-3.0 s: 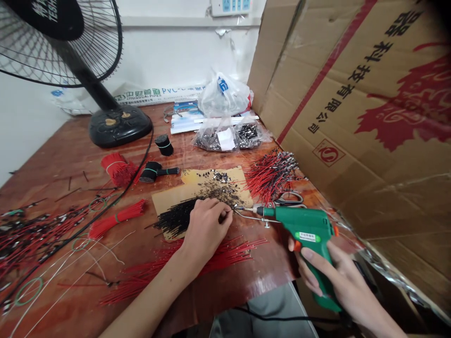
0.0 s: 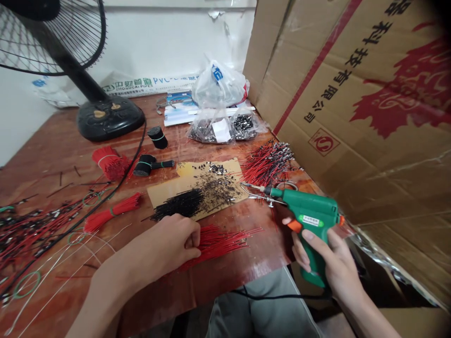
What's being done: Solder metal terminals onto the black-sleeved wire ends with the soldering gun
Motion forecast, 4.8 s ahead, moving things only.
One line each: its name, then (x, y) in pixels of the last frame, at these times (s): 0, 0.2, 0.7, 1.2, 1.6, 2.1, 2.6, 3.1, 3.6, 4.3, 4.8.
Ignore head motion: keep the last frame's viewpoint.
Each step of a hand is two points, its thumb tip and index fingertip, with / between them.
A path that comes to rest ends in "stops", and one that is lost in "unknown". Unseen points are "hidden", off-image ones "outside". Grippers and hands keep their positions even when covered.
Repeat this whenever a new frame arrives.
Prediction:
left hand: (192, 247)/(189, 252) (186, 245)/(186, 252) (184, 250)/(183, 258) (182, 242)/(182, 258) (215, 203)/(214, 205) (224, 200)/(223, 197) (226, 199)/(223, 201) (220, 197)/(218, 200) (223, 200)/(225, 203) stops
right hand: (302, 230)/(293, 224) (303, 230)/(293, 223) (302, 229)/(293, 224) (303, 230)/(292, 221) (304, 226)/(292, 222) (304, 226)/(290, 219) (302, 226)/(288, 219) (300, 225)/(290, 222) (299, 225)/(291, 224) (299, 227)/(295, 235) (297, 232)/(294, 243)

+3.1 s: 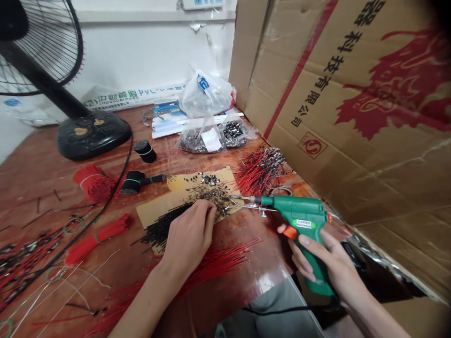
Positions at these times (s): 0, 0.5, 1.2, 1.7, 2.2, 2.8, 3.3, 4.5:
green soldering gun: (304, 225) (304, 227) (304, 227) (303, 231) (301, 233) (299, 232) (298, 232) (341, 242)
left hand: (214, 211)/(213, 213) (218, 214)/(220, 216) (219, 214)/(221, 213) (220, 213)/(222, 213) (221, 214)/(222, 214) (221, 213)/(222, 214) (220, 214)/(222, 215) (261, 153)/(267, 149)
right hand: (298, 234)/(288, 231) (298, 234)/(290, 232) (298, 237)/(294, 245) (296, 241)/(294, 253) (296, 242)/(301, 259) (295, 241)/(293, 250) (295, 241)/(292, 251) (321, 238)/(316, 233)

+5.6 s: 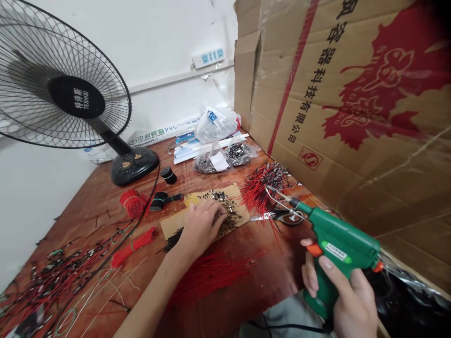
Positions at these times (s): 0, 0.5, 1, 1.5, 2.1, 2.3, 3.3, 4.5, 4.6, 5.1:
green soldering gun: (335, 254) (333, 253) (334, 256) (333, 255) (332, 255) (331, 255) (331, 255) (306, 238) stops
left hand: (226, 215)/(225, 217) (233, 221)/(235, 222) (235, 220)/(234, 223) (183, 236)/(182, 237) (190, 227)/(192, 223) (217, 225)/(220, 223) (234, 220)/(233, 220) (229, 224)/(231, 227) stops
right hand: (321, 253)/(310, 242) (320, 254)/(308, 242) (319, 255)/(308, 242) (317, 255)/(306, 244) (317, 256)/(305, 242) (317, 255)/(305, 242) (317, 256)/(305, 244) (303, 244)/(296, 244) (304, 246)/(299, 250) (301, 246)/(305, 259)

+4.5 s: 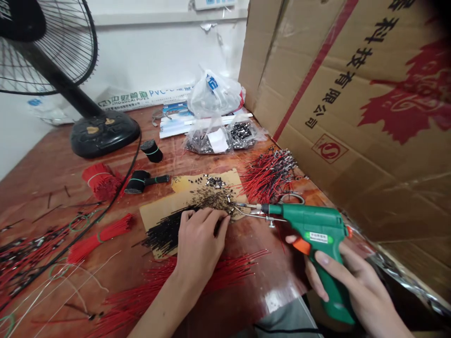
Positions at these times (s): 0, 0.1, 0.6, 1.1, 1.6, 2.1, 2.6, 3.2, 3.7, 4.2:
green soldering gun: (319, 240) (319, 241) (315, 241) (313, 241) (311, 241) (312, 242) (315, 243) (323, 241) (327, 243) (328, 247)
left hand: (226, 217)/(227, 220) (226, 216)/(227, 220) (226, 215)/(228, 219) (227, 215)/(227, 220) (226, 215)/(227, 221) (227, 216)/(228, 222) (227, 216)/(228, 222) (225, 216)/(228, 220) (209, 237)/(215, 241) outside/(151, 321)
right hand: (315, 247)/(303, 245) (316, 249)/(306, 251) (312, 249)/(313, 262) (312, 254)/(305, 259) (309, 254)/(311, 268) (311, 255)/(306, 265) (312, 254)/(310, 265) (318, 250)/(322, 263) (320, 253)/(312, 250) (320, 255)/(311, 246)

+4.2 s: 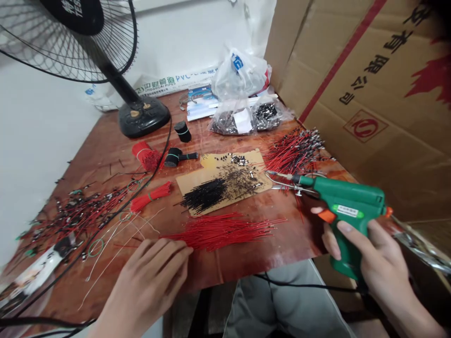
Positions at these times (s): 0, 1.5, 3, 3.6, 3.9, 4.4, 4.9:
green soldering gun: (347, 214) (343, 212) (335, 210) stops
left hand: (183, 259)/(192, 251) (250, 192)/(249, 196) (247, 186)/(249, 187) stops
right hand: (338, 220)/(330, 215) (337, 219)/(324, 213) (328, 218)/(321, 219) (329, 219)/(326, 224) (328, 220)/(320, 223) stops

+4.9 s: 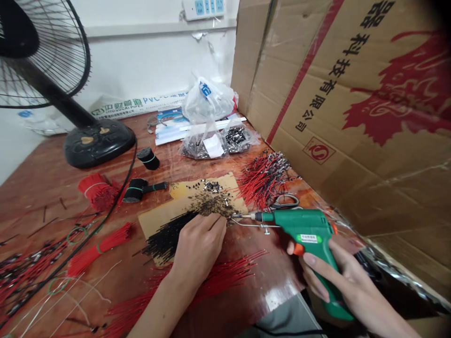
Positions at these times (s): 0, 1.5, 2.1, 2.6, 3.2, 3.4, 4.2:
green soldering gun: (309, 240) (314, 241) (332, 240) (335, 239) (348, 247) (350, 247) (361, 254)
left hand: (224, 221)/(226, 224) (225, 223)/(225, 228) (222, 220)/(227, 218) (236, 211)/(246, 208) (225, 205)/(225, 200) (226, 205)/(225, 204) (224, 221)/(227, 215)
right hand: (305, 253)/(300, 253) (308, 251)/(302, 250) (321, 248)/(316, 248) (324, 246)/(314, 239) (331, 247)/(320, 236) (333, 248)/(328, 249) (338, 252)/(330, 234)

